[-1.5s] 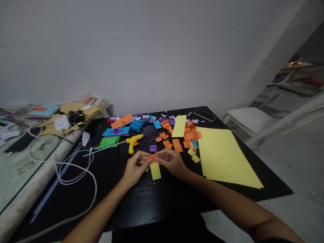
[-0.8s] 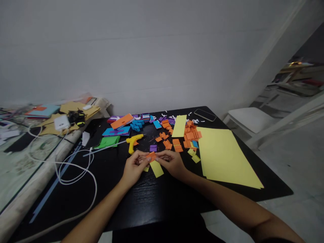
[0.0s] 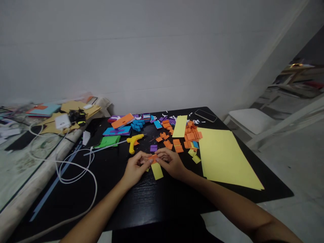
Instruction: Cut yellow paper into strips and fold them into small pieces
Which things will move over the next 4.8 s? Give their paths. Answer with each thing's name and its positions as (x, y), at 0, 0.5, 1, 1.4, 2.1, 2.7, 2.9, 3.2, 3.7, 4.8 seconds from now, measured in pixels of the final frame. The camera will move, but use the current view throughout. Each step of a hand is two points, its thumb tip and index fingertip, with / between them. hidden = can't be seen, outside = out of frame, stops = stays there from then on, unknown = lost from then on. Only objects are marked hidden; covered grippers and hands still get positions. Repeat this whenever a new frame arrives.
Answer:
right hand: (156, 159)/(155, 154) (158, 161)/(154, 160) (157, 167)/(153, 159) (156, 167)/(153, 159) (153, 166)/(157, 160) (153, 165)/(153, 155) (154, 164)/(154, 156) (155, 161)/(154, 155) stops

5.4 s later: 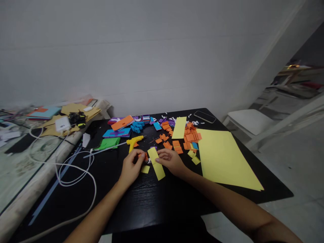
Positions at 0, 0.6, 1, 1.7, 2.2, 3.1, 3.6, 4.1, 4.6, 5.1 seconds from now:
left hand: (145, 155)/(146, 156) (151, 162)/(151, 161) (152, 162)/(152, 162) (151, 160)/(151, 159) (151, 161)/(152, 160) (151, 161)/(152, 161) (152, 161)/(152, 161) (151, 160)/(151, 155) (153, 163)/(151, 166) (153, 163)/(152, 167)
right hand: (155, 161)/(156, 154) (153, 165)/(153, 161) (154, 165)/(156, 164) (154, 164)/(155, 160) (154, 165)/(156, 161) (153, 169)/(156, 166) (155, 162)/(157, 169) (154, 165)/(158, 168) (154, 164)/(156, 164) (154, 165)/(156, 165)

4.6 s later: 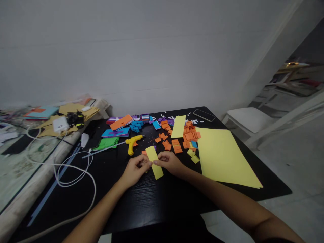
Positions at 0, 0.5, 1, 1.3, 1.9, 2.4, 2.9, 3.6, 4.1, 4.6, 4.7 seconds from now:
yellow paper strip: (154, 163) (154, 164) (154, 164) (153, 163) (154, 167) (146, 159) (152, 164) (155, 153) (153, 161) (154, 167) (154, 167)
left hand: (153, 162)/(150, 166) (152, 162)/(151, 166) (152, 162)/(151, 166) (152, 162)/(150, 166) (154, 165)/(151, 169) (147, 158)/(143, 162) (153, 163)/(150, 166) (150, 159)/(148, 164) (152, 162)/(152, 160) stops
right hand: (153, 163)/(155, 164) (153, 164)/(155, 165) (153, 164)/(157, 164) (153, 163)/(155, 164) (153, 167)/(150, 165) (158, 155)/(160, 156) (154, 162)/(156, 160) (156, 157)/(157, 156) (153, 163)/(155, 160) (155, 161)/(154, 159) (156, 159)/(154, 159)

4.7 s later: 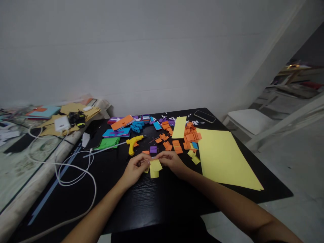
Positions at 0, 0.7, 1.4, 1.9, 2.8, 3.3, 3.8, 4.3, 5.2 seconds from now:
yellow paper strip: (155, 167) (155, 168) (154, 168) (155, 168) (157, 161) (157, 161) (158, 161) (153, 170) (155, 168)
left hand: (151, 161)/(152, 161) (152, 162)/(153, 160) (151, 162)/(153, 161) (152, 162)/(153, 161) (154, 166)/(154, 155) (155, 167)/(154, 156) (153, 160)/(152, 164) stops
right hand: (157, 160)/(155, 159) (154, 163)/(154, 159) (154, 162)/(154, 160) (154, 162)/(154, 159) (156, 158)/(156, 156) (156, 158)/(156, 156) (156, 158)/(156, 156) (153, 167)/(153, 160) (154, 162)/(154, 159)

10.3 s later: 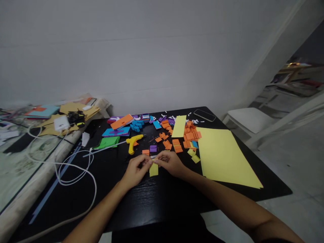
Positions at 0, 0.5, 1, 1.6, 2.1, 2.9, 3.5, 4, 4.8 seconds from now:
yellow paper strip: (154, 169) (153, 168) (153, 171) (154, 165) (157, 161) (157, 164) (157, 168) (157, 163) (155, 171)
left hand: (152, 161)/(152, 165) (151, 160)/(151, 164) (152, 161)/(152, 165) (151, 159)/(150, 162) (152, 160)/(151, 165) (152, 161)/(148, 171) (153, 163)/(148, 174) (154, 164)/(150, 175) (152, 162)/(151, 166)

